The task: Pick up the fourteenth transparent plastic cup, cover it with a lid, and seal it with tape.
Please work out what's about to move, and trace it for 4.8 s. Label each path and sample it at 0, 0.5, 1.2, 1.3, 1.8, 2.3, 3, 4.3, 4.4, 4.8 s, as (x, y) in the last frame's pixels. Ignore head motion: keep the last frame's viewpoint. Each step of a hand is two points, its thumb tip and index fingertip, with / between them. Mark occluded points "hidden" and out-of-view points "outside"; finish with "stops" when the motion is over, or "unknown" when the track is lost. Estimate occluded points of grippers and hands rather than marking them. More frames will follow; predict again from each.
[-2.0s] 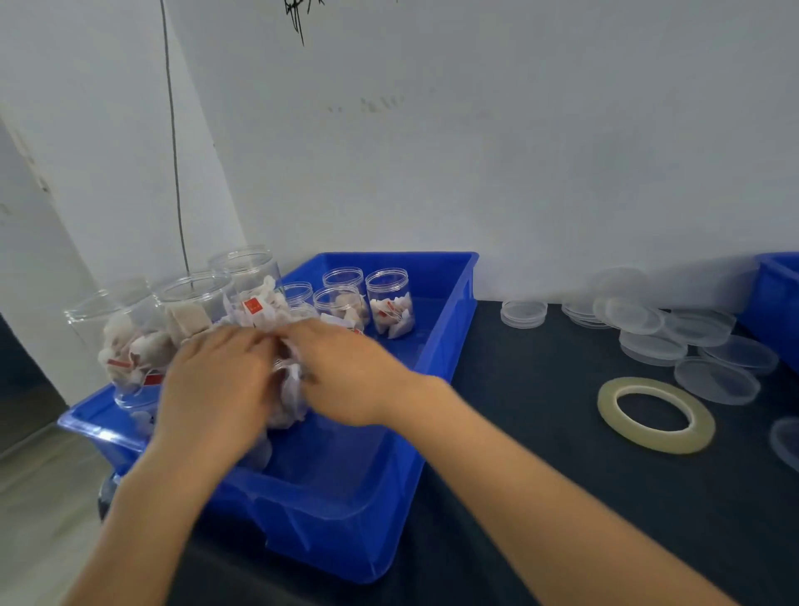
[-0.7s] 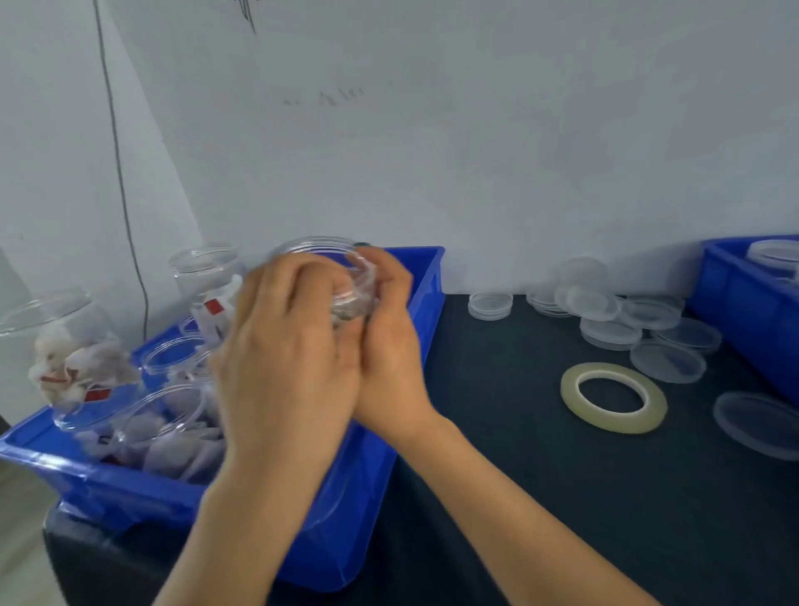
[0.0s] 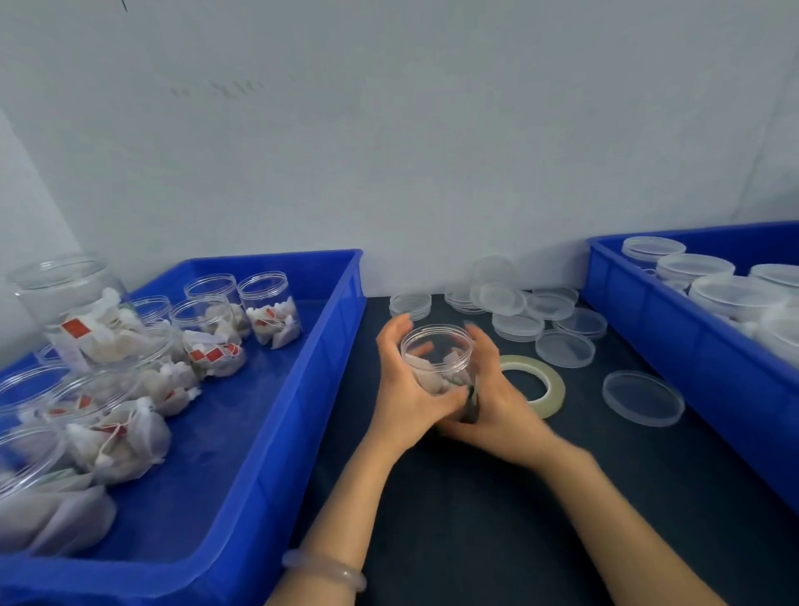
clear plastic cup with tea bags: (438, 372) (442, 381) (442, 385) (440, 386) (442, 384) (458, 386) (458, 389) (454, 365) (456, 378) (456, 378)
translucent round lid: (643, 397) (608, 391) (429, 318) (429, 332) (436, 341) (463, 331) (469, 336) (450, 333) stops
yellowish tape roll: (524, 385) (524, 385) (524, 385) (524, 385) (524, 385) (524, 385) (524, 385) (542, 333) (532, 308) (486, 330)
left hand: (464, 395)/(418, 318) (468, 399)/(429, 340) (472, 394)/(430, 340) (473, 395)/(433, 343) (476, 404)/(432, 347) (479, 404)/(459, 370) (482, 407)/(465, 361) (494, 372)/(424, 308) (497, 367)/(437, 301) (467, 356)/(446, 310)
right hand: (435, 433)/(457, 330) (578, 389)/(614, 356) (405, 340)/(444, 307) (407, 357)/(445, 324) (419, 366)/(431, 314) (463, 337)/(450, 311) (478, 342)/(457, 302) (556, 330)/(545, 328) (541, 338)/(525, 323) (484, 370)/(474, 351)

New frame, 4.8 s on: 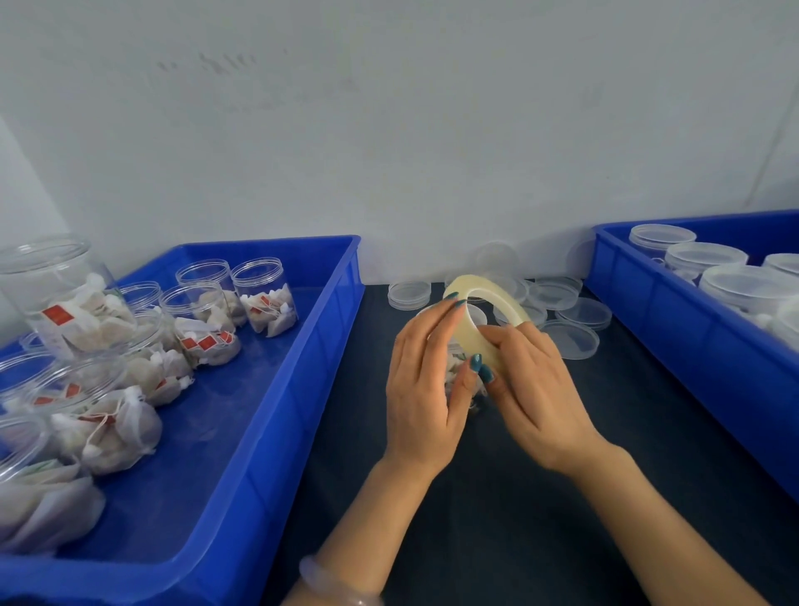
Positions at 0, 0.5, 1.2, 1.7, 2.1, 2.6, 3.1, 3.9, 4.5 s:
yellowish tape roll: (488, 320) (495, 320) (484, 334) (488, 339) (489, 368) (475, 383) (462, 395) (497, 416) (498, 418)
left hand: (468, 347)/(447, 299) (464, 343)/(454, 309) (461, 346)/(450, 345) (449, 336)/(437, 314) (483, 355)/(474, 350) (443, 334)/(453, 350) (457, 348)/(456, 357) (494, 382)/(490, 360) (491, 375)/(482, 372)
right hand: (485, 362)/(475, 342) (482, 359)/(474, 326) (479, 365)/(470, 342) (492, 349)/(486, 350) (520, 344)/(512, 383) (508, 355)/(464, 365) (488, 369)/(465, 391) (514, 323)/(506, 396) (500, 330)/(499, 403)

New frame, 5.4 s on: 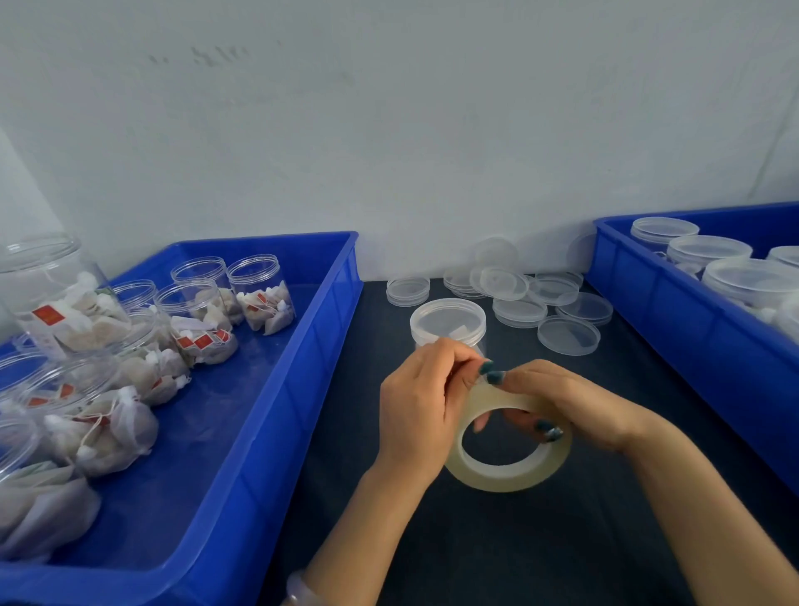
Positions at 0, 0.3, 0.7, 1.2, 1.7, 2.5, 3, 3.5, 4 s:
yellowish tape roll: (507, 435) (514, 382) (557, 318) (574, 308) (565, 303) (554, 321) (547, 320) (548, 324) (540, 326)
left hand: (476, 358)/(468, 361) (463, 343)/(461, 357) (417, 321)/(424, 341) (385, 316)/(399, 334) (421, 323)/(401, 350) (424, 352)/(424, 349) (412, 347)/(414, 347) (417, 357)/(415, 359) (417, 344)/(414, 351)
right hand: (489, 377)/(475, 429) (522, 336)/(531, 386) (539, 317)/(566, 340) (540, 313)/(573, 341) (534, 312)/(567, 337) (524, 325)/(556, 347) (518, 331)/(550, 347) (516, 334)/(547, 351) (514, 331)/(537, 351)

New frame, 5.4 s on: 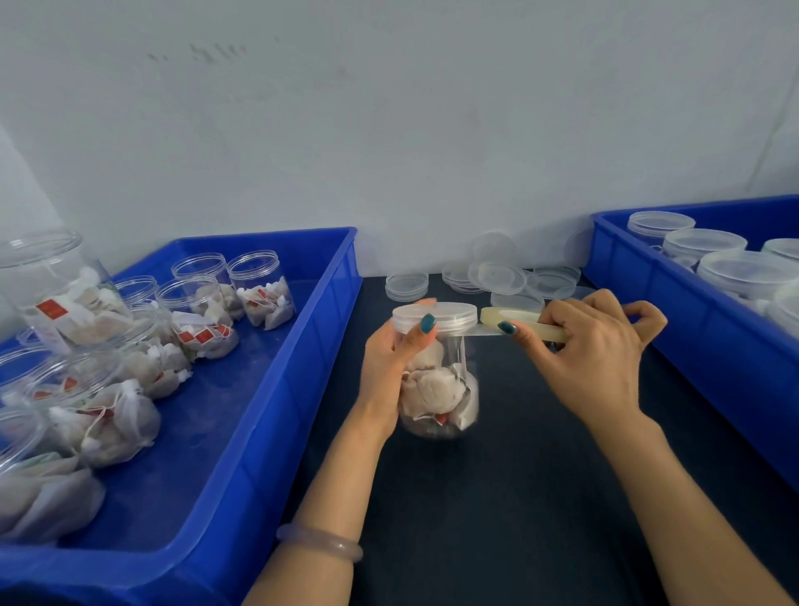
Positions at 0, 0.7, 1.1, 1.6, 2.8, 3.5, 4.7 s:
clear plastic cup with tea bags: (438, 376) (455, 390) (431, 388) (446, 395) (436, 388) (442, 395) (484, 420)
translucent round lid: (434, 315) (455, 327) (442, 329) (458, 329) (446, 331) (447, 325) (509, 355)
yellowish tape roll: (531, 325) (526, 373) (527, 332) (509, 329) (527, 340) (536, 335) (526, 314)
left hand: (440, 319)/(436, 306) (448, 335)/(474, 338) (433, 322)/(443, 344) (426, 324)/(466, 343) (460, 348)/(439, 310) (433, 337)/(473, 335) (543, 364)/(491, 328)
right hand: (517, 311)/(545, 340) (499, 324)/(497, 372) (520, 333)/(531, 360) (502, 328)/(513, 356) (520, 335)/(516, 350) (517, 329)/(527, 354) (527, 327)/(519, 339)

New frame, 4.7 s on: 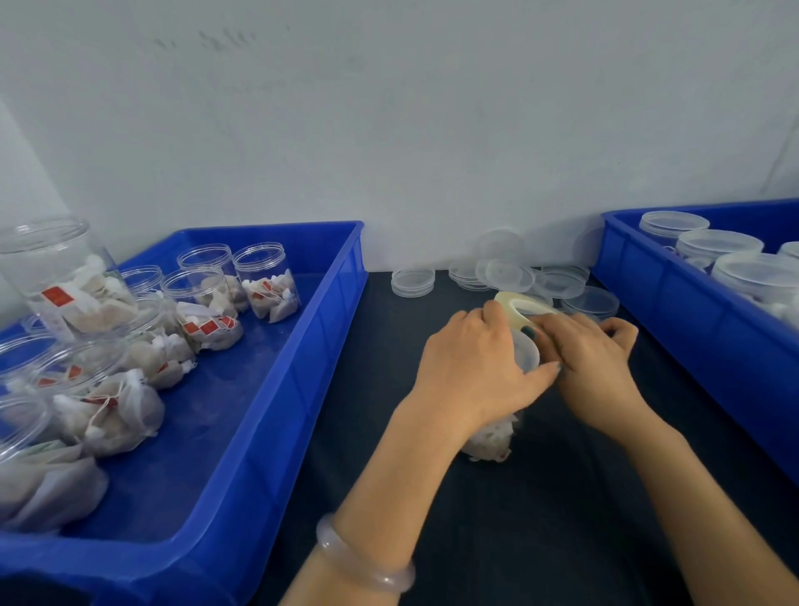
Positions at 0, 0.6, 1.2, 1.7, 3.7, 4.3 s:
clear plastic cup with tea bags: (492, 419) (482, 408) (485, 410) (510, 435) hidden hidden
translucent round lid: (519, 354) (504, 344) (510, 345) (542, 370) hidden hidden
yellowish tape roll: (534, 312) (541, 316) (564, 289) (577, 277) (557, 383) (557, 383)
left hand: (554, 363)/(501, 326) (532, 356)/(507, 327) (540, 352)/(512, 333) (567, 376)/(538, 354) unknown
right hand: (538, 326)/(529, 338) (540, 324)/(540, 334) (555, 313)/(555, 330) (545, 274)/(559, 297) unknown

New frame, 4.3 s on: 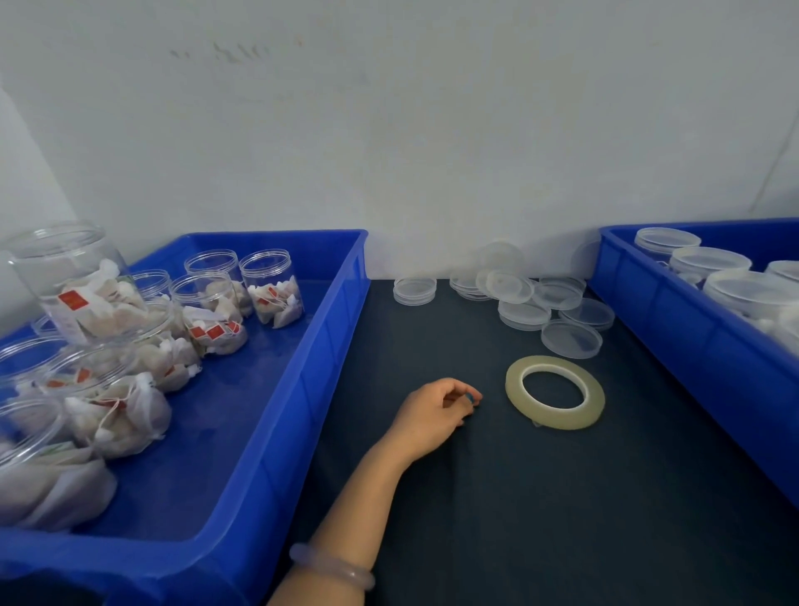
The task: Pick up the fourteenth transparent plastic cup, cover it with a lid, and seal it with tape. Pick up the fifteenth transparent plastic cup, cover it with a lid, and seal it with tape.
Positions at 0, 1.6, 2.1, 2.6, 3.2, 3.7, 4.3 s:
clear plastic cup with tea bags: (47, 472) (47, 472) (47, 472) (47, 472) (24, 460) (20, 406) (474, 361)

